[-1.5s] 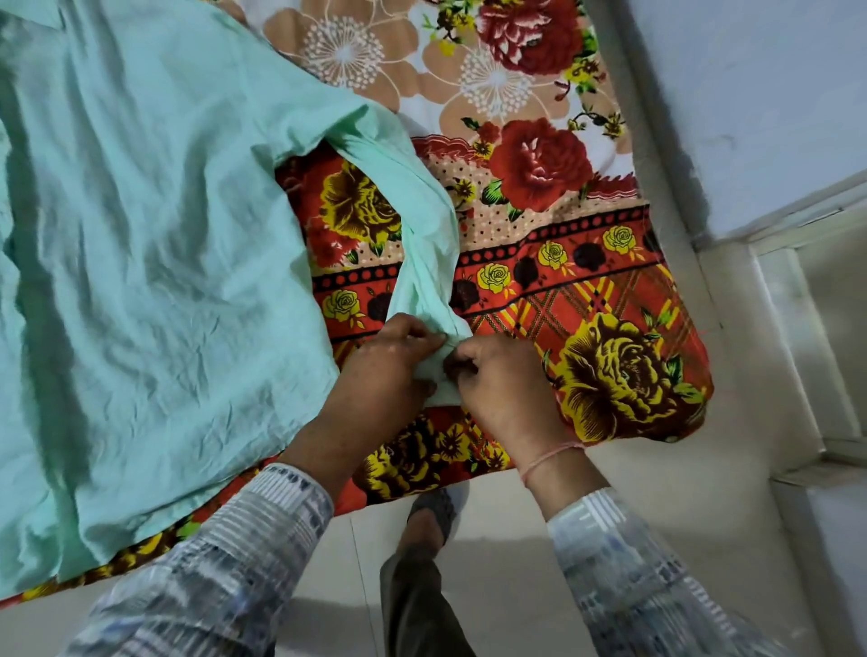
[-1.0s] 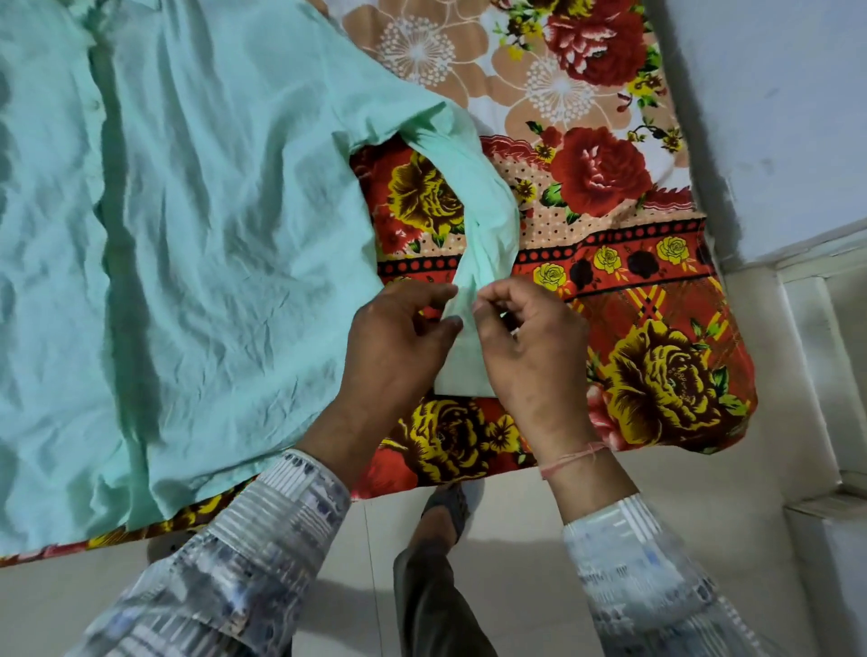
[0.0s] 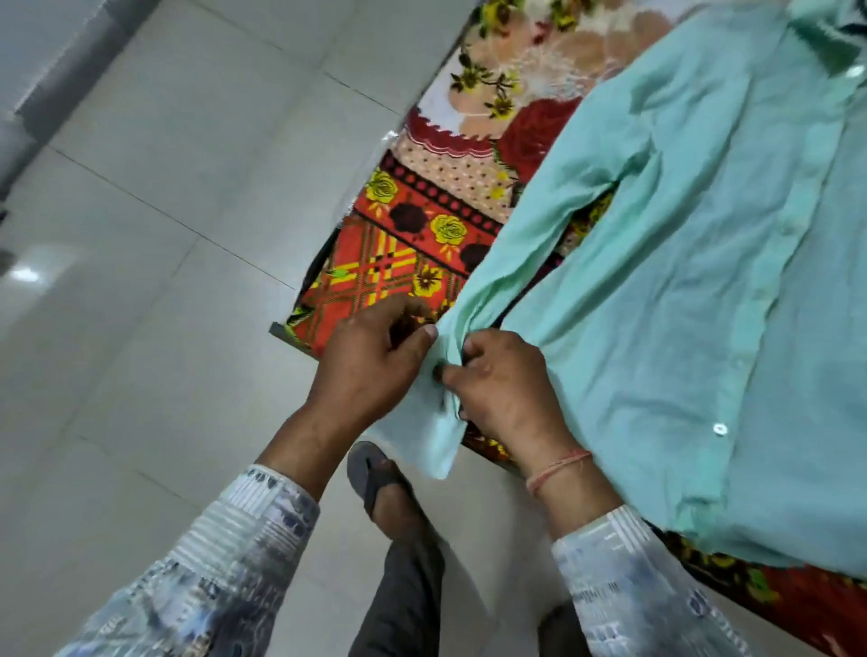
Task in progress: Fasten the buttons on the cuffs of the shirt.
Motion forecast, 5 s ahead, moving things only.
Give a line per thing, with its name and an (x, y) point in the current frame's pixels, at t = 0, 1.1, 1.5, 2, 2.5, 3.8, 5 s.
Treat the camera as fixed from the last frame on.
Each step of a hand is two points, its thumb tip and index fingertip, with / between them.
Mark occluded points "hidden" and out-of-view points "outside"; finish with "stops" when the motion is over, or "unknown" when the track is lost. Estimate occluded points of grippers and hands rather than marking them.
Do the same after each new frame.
mint green shirt: (759, 298) (697, 276) (695, 258) (681, 248) (680, 259) (677, 281) (677, 280)
left hand: (436, 329)/(430, 316) (305, 302)/(311, 302) (364, 335)/(340, 314) (366, 350)/(338, 323) (341, 313)/(349, 332) (342, 326)/(321, 296) (362, 325)/(336, 292)
right hand: (440, 366)/(466, 383) (385, 278)/(384, 234) (363, 274)/(379, 229) (352, 274)/(343, 271) (388, 328)/(380, 326) (375, 315)/(357, 305) (367, 320)/(375, 290)

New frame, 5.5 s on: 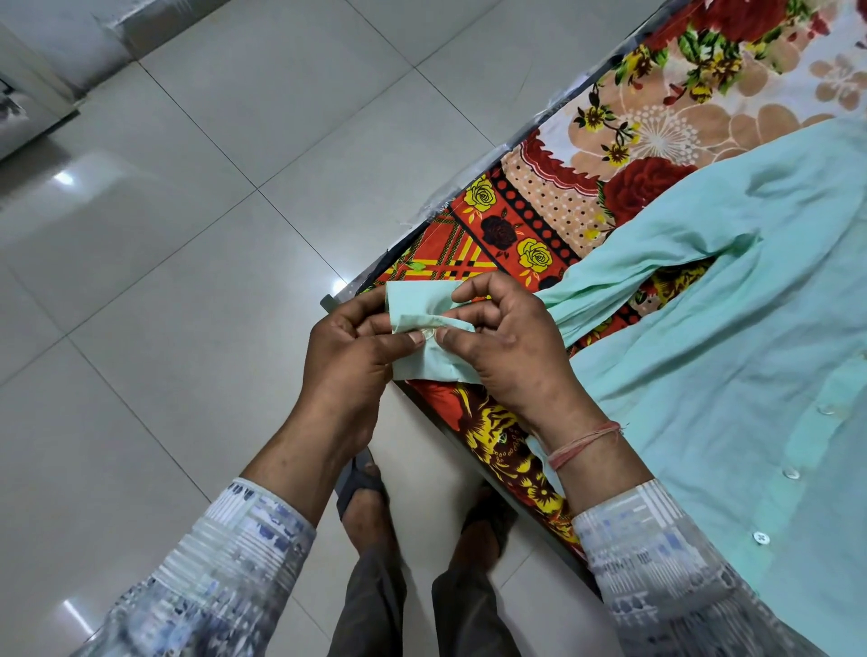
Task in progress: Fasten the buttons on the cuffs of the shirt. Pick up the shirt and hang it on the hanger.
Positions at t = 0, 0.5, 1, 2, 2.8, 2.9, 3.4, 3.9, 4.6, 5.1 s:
mint green shirt: (786, 379) (789, 373) (824, 361) outside outside outside hidden hidden hidden hidden
left hand: (417, 345)/(410, 299) (405, 333)/(399, 285) (383, 304)/(366, 241) outside outside outside unknown
right hand: (440, 332)/(454, 303) (426, 336)/(444, 302) (460, 315)/(459, 294) outside outside outside unknown

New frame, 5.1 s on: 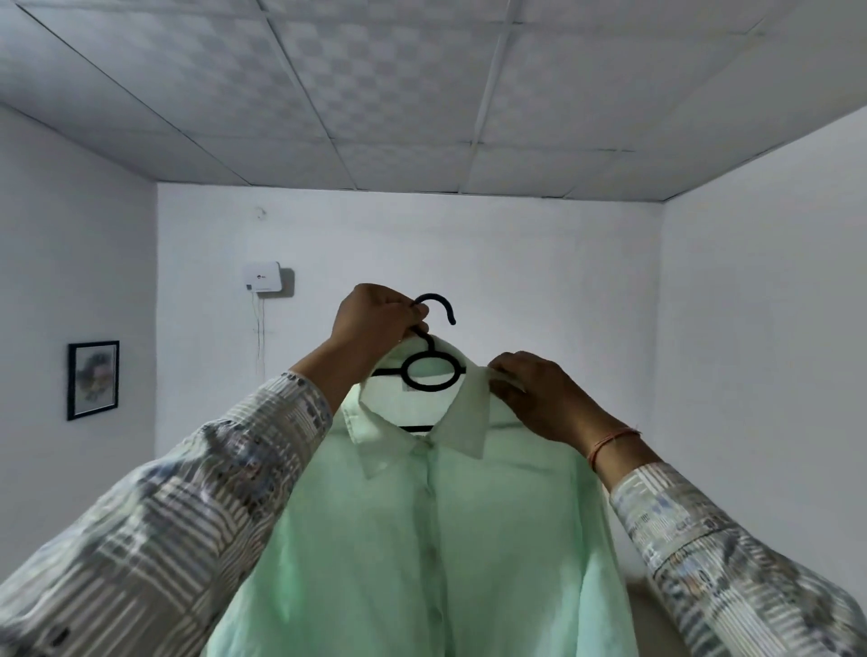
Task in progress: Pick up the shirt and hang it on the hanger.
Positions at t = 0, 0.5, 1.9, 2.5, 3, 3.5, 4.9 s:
mint green shirt: (433, 542) (461, 493) outside hidden hidden hidden hidden
black plastic hanger: (431, 366) (450, 355) outside hidden hidden hidden hidden
left hand: (423, 311)/(423, 325) (448, 298)/(447, 309) outside unknown
right hand: (497, 381)/(493, 385) (502, 367)/(489, 360) unknown

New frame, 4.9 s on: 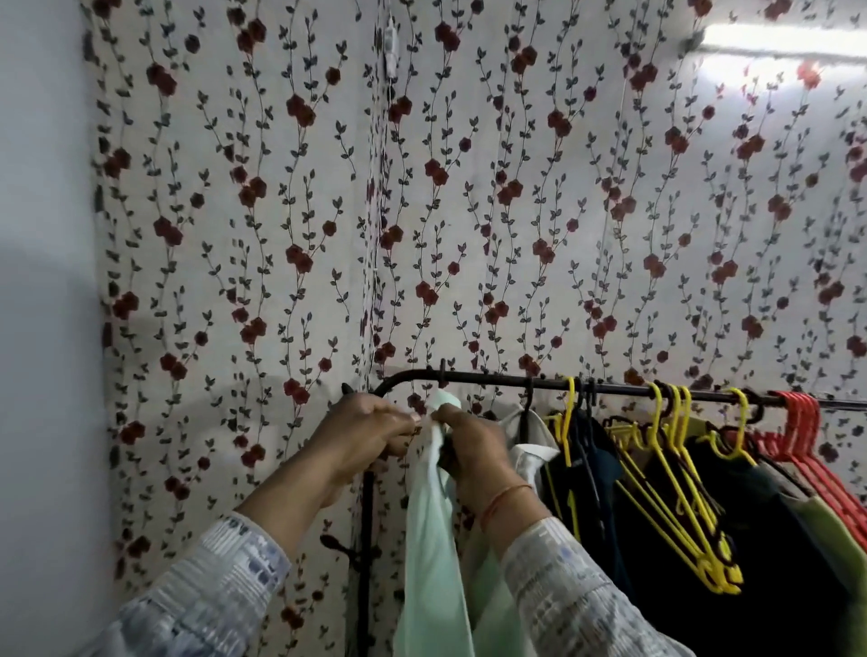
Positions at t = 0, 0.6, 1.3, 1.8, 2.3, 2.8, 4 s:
mint green shirt: (433, 555) (391, 514) (367, 546) (417, 574) (447, 597) (445, 633) (427, 655)
black plastic hanger: (443, 377) (424, 364) (396, 381) (425, 377) (427, 381) (424, 385) (427, 394)
left hand: (415, 415)/(415, 416) (417, 409)/(416, 410) (385, 416)/(389, 402) (432, 441)/(436, 416) (447, 456)/(448, 433) (435, 487)/(460, 463) (440, 477)/(436, 444)
right hand: (433, 414)/(435, 425) (422, 407)/(414, 413) (418, 472)/(422, 483) (479, 530)/(477, 536) (479, 568)/(494, 572) (490, 621)/(507, 630) (445, 641)/(455, 640)

